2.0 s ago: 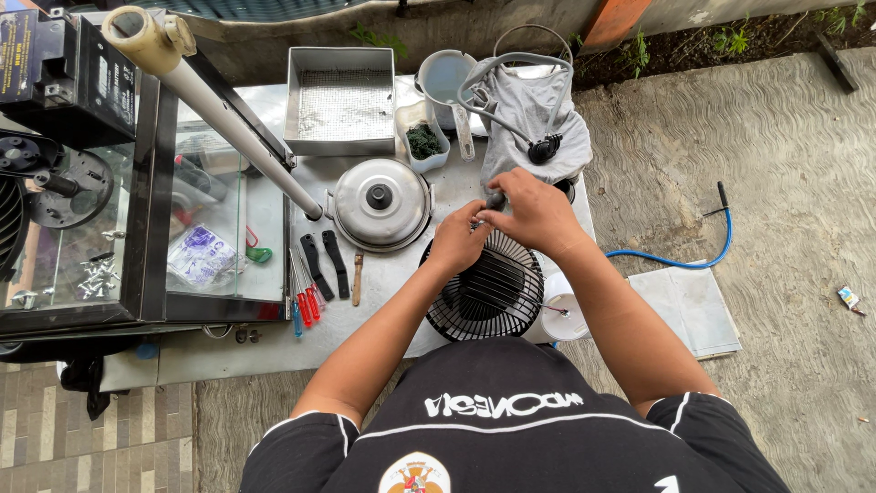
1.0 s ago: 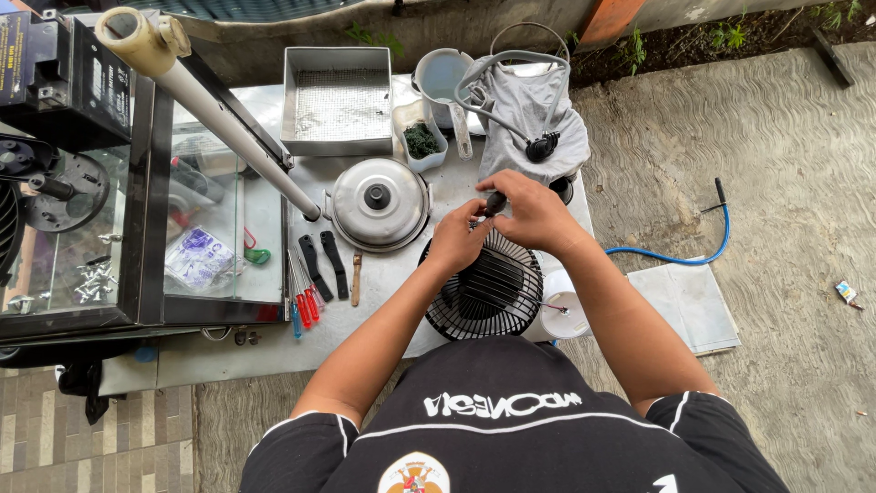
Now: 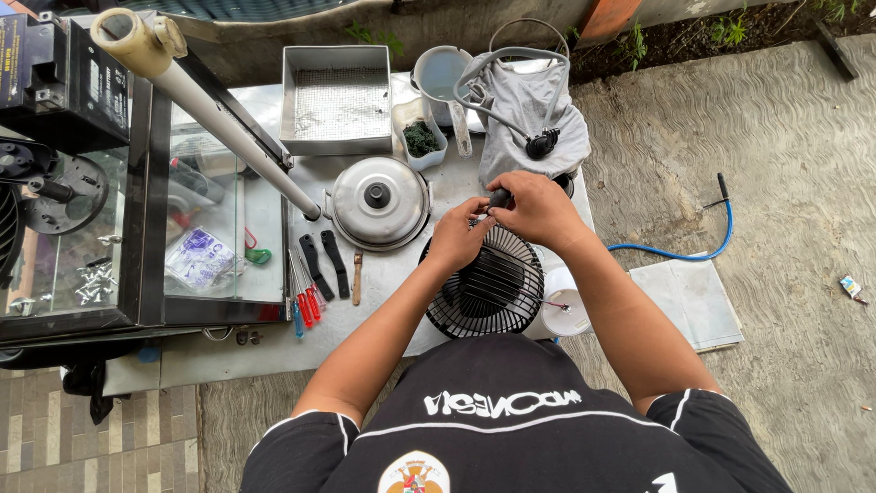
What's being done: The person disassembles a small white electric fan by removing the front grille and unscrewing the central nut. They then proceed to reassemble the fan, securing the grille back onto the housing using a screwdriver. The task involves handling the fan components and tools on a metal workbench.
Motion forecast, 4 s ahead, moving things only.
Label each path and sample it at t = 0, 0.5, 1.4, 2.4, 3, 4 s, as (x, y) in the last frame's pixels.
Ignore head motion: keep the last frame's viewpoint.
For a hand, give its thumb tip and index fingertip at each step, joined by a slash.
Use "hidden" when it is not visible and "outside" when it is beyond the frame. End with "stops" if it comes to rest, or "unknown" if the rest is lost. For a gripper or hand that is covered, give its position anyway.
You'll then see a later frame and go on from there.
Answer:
dark-handled screwdriver: (497, 200) (515, 190) (540, 206) (405, 249) (422, 277) (415, 268)
small black plastic clip: hidden hidden (467, 221) hidden hidden (270, 294)
left hand: (494, 218)/(492, 202) (471, 212)/(481, 188) (486, 210)/(487, 205) (380, 292)/(388, 287) (383, 306)/(389, 301) (289, 278)/(280, 272)
right hand: (493, 211)/(494, 188) (516, 191)/(519, 165) (585, 202)/(581, 191) (390, 226)/(394, 207) (412, 248)/(428, 241) (315, 247)/(300, 248)

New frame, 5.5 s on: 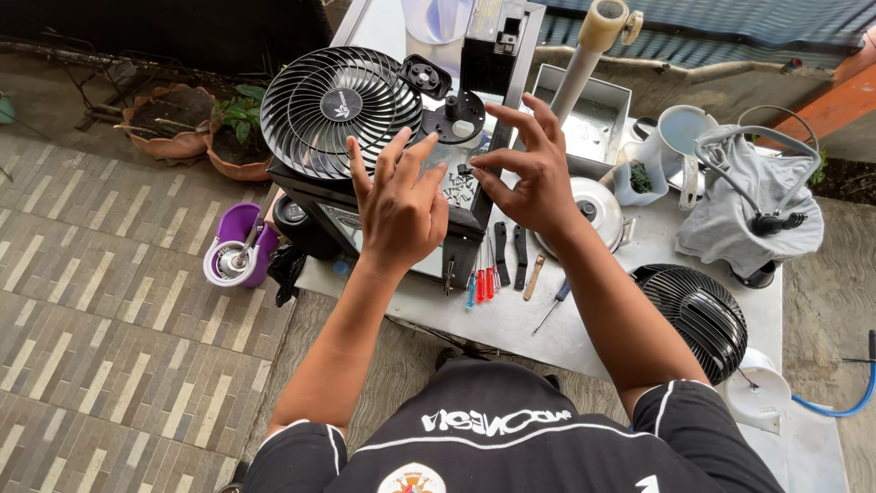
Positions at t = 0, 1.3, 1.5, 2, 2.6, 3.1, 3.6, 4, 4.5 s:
dark-handled screwdriver: (556, 303) (556, 303) (556, 303) (528, 292) (570, 262) (676, 247) (662, 261) (680, 251) (680, 248)
small fan with black grille and white base: (684, 325) (684, 325) (684, 325) (684, 325) (684, 325) (684, 325) (618, 324) (636, 311) (636, 310)
small black plastic clip: (464, 168) (442, 164) stops
left hand: (437, 185)/(443, 168) (496, 243)/(509, 226) (537, 261)/(547, 250) (530, 303)/(512, 290) (575, 271)/(562, 265) (623, 261)/(605, 248) (593, 262)/(568, 271) (604, 251)/(586, 254) (578, 244)/(589, 252)
right hand: (477, 175)/(476, 167) (553, 165)/(555, 158) (564, 208)/(562, 200) (588, 273)/(585, 267) (642, 254)/(636, 242) (720, 240)/(690, 235) (706, 264)/(671, 260) (729, 260)/(689, 259) (729, 256)/(686, 258)

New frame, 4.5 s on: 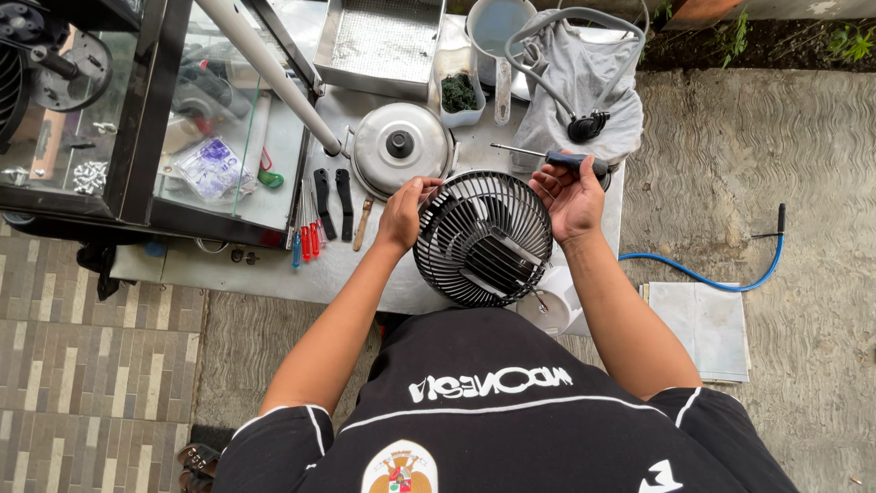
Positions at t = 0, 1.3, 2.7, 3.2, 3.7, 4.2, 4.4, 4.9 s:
dark-handled screwdriver: (549, 156) (552, 154) (544, 161) (558, 159) (552, 156) (493, 234) (477, 239) (461, 231)
small fan with black grille and white base: (483, 240) (486, 217) (475, 221) (481, 222) (486, 221) (486, 212) (481, 203) (481, 203)
left hand: (415, 180)/(440, 184) (436, 203)/(428, 194) (407, 202)/(420, 195) (418, 211)/(417, 194) (427, 197)/(428, 196) (430, 196)/(425, 197) (433, 211)/(428, 181) (432, 244)/(453, 213)
right hand: (596, 157)/(556, 167) (591, 158)/(568, 151) (593, 163)/(563, 154) (605, 164)/(574, 154) (589, 157)/(572, 150) (501, 232)/(502, 224) (458, 243)/(470, 236) (439, 233)/(465, 237)

